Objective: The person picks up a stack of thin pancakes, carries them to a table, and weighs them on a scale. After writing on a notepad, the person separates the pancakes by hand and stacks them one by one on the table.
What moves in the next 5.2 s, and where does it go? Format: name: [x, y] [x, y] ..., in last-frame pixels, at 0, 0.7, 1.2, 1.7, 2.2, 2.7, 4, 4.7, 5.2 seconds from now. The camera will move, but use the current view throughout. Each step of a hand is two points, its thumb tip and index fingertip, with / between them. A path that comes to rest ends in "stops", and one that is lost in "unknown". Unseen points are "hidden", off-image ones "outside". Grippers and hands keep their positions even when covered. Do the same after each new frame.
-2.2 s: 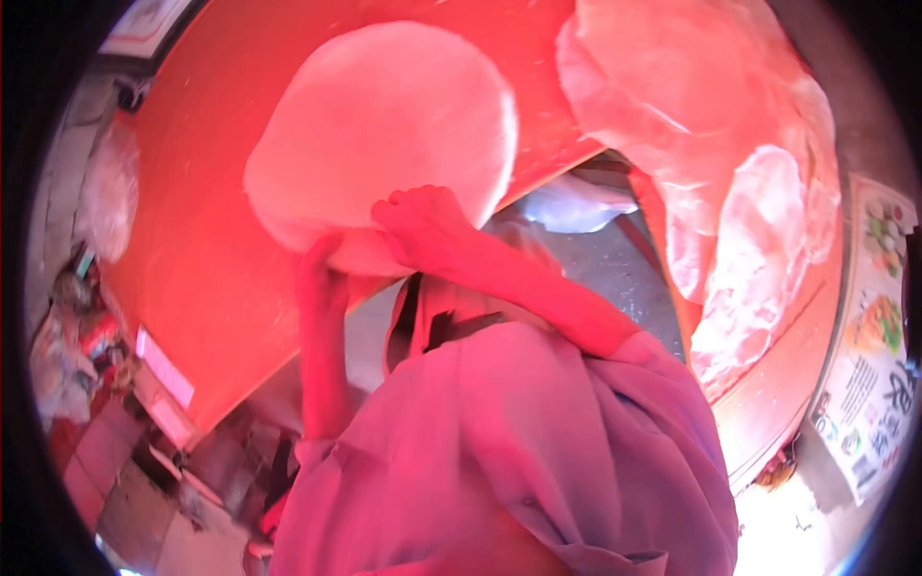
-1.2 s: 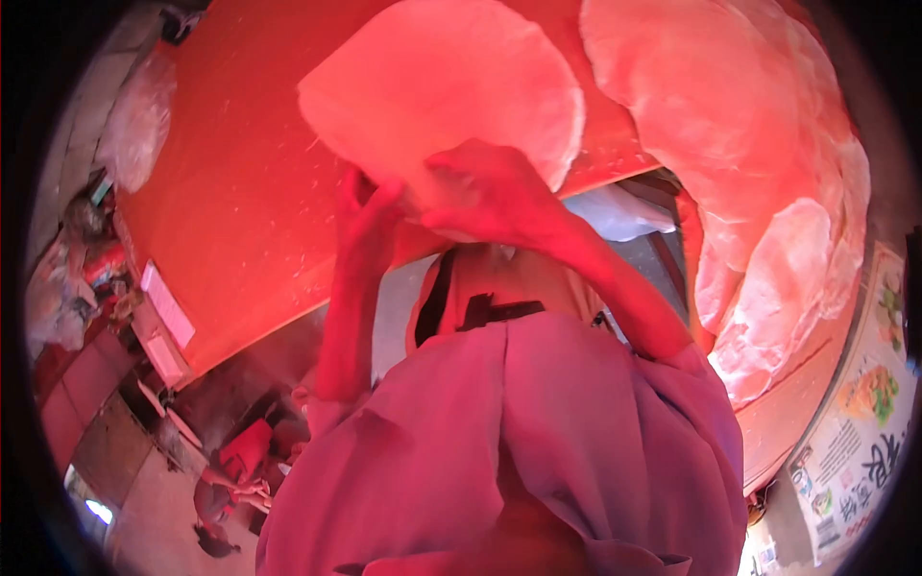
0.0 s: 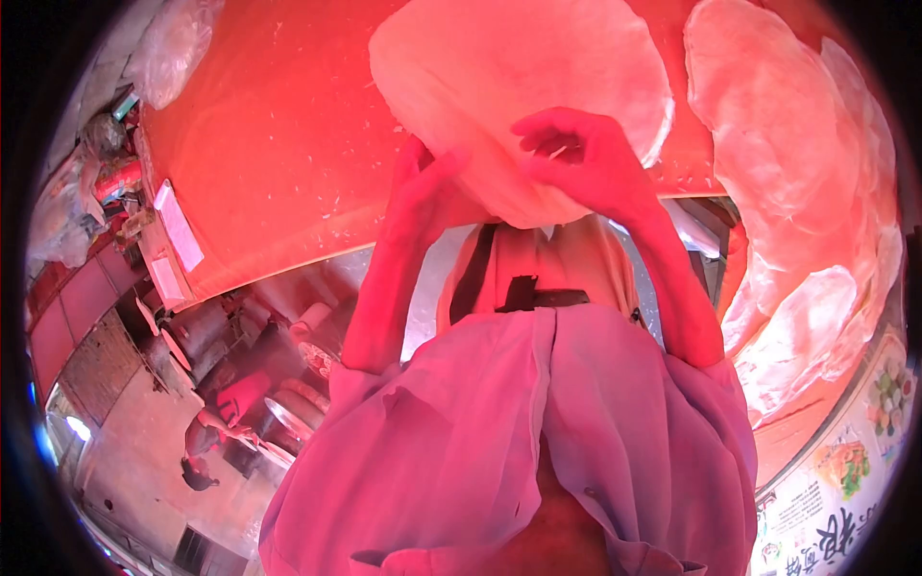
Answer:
stack of thin round pancakes: [521, 94] [531, 87] [529, 91] [590, 77] [523, 102] [517, 89] [550, 96] [531, 83] [532, 93]
thin round pancake: [524, 84] [530, 64] [807, 47] [803, 76] [803, 76] [803, 76] hidden hidden hidden
thin round pancake: hidden hidden hidden [594, 71] [601, 45] [811, 336] [804, 320] stops
thin round pancake: hidden hidden hidden hidden hidden hidden [531, 71] [546, 73] [557, 70]
left hand: [461, 149]/[462, 113] [446, 164]/[446, 145] [433, 174]/[432, 154] [452, 141]/[467, 113] [438, 169]/[444, 151] [427, 180]/[428, 157] [479, 141]/[476, 111] [481, 137]/[480, 110] [486, 137]/[483, 106]
right hand: [531, 162]/[525, 136] [541, 139]/[561, 142] unknown

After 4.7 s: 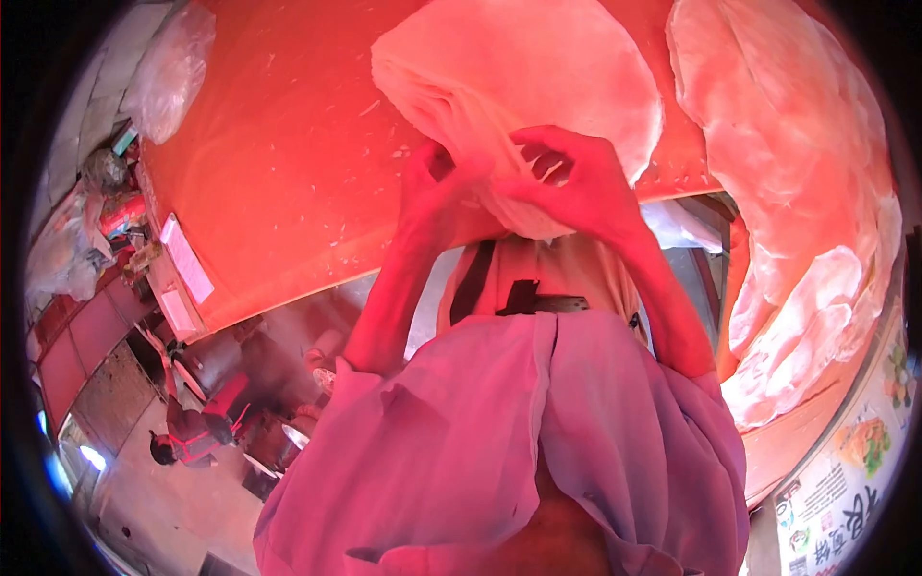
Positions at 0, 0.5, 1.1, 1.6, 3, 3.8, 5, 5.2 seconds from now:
stack of thin round pancakes: [521, 101] [523, 111] [523, 106] [513, 109] [536, 87] [515, 119] [498, 115] [538, 108]
thin round pancake: [536, 86] [546, 82] [765, 81] [855, 111] [770, 42] stops
thin round pancake: hidden hidden hidden hidden [566, 61] [733, 19] hidden hidden
left hand: [478, 159]/[475, 131] [483, 158]/[478, 127] [443, 192]/[440, 171] [431, 192]/[432, 168] [484, 155]/[472, 120] [448, 204]/[439, 176] [422, 199]/[437, 175] [437, 193]/[449, 156]
right hand: [517, 179]/[521, 140] [551, 134]/[550, 118] [884, 154]/[876, 133] unknown

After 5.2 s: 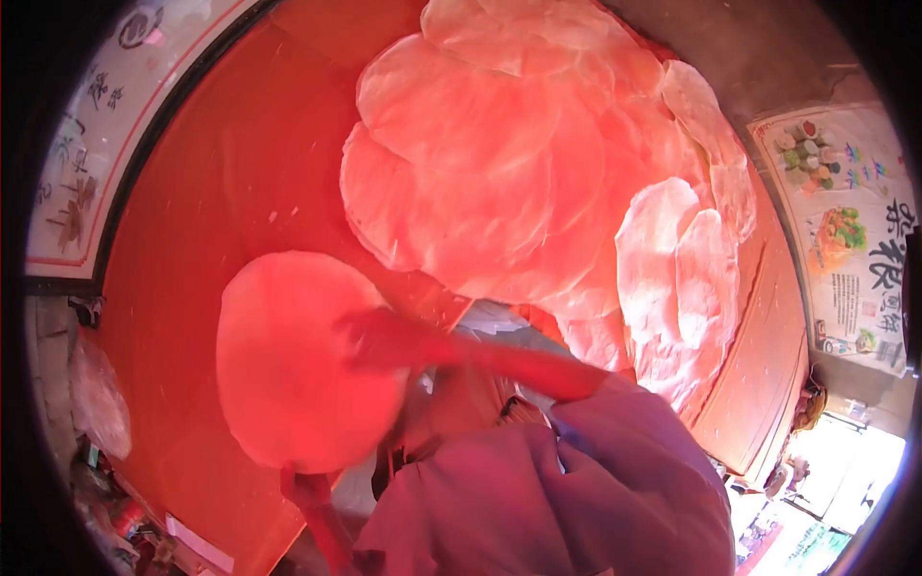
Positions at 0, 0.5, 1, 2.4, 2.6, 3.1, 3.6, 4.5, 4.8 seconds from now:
stack of thin round pancakes: [311, 361] [291, 375] [280, 400] [283, 396] [286, 400] [287, 401] [287, 404] stops
right hand: [361, 362]/[339, 331] [310, 462]/[293, 434] [315, 440]/[313, 434] [318, 453]/[311, 434] [317, 450]/[312, 439] [322, 448]/[315, 439] [309, 453]/[305, 439] [304, 448]/[303, 441] [275, 446]/[276, 430]

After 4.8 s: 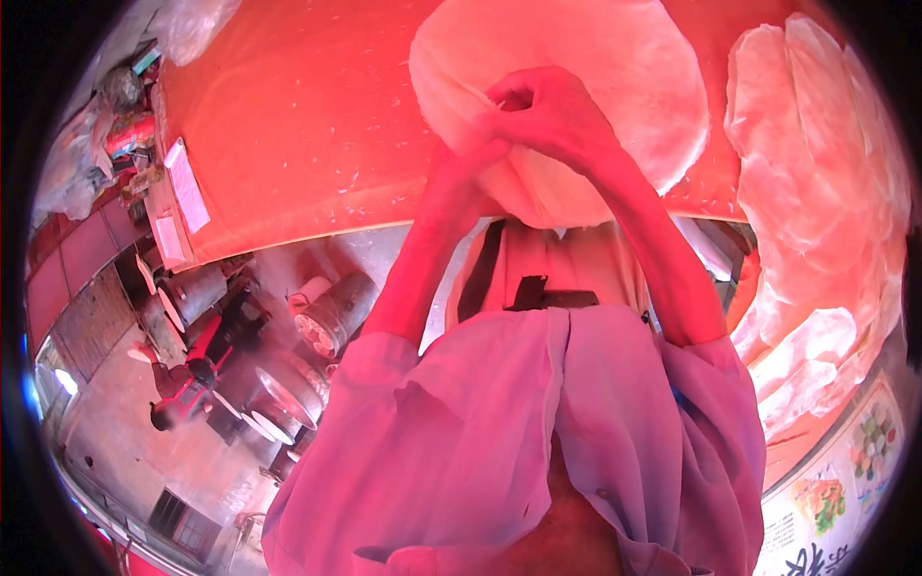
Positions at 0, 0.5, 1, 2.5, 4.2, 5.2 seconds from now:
stack of thin round pancakes: [559, 98] [549, 104] [548, 96] [569, 85] [581, 84] [521, 102]
thin round pancake: [565, 86] [579, 79] [738, 40] hidden hidden hidden
thin round pancake: hidden hidden hidden [566, 81] [833, 62] hidden
thin round pancake: hidden hidden hidden hidden [561, 85] [759, 127]
left hand: [503, 140]/[503, 107] [477, 147]/[482, 127] [451, 167]/[461, 144] [496, 140]/[494, 104] [483, 152]/[486, 111] [407, 151]/[410, 126]
right hand: [489, 119]/[499, 107] [541, 96]/[540, 102] unknown

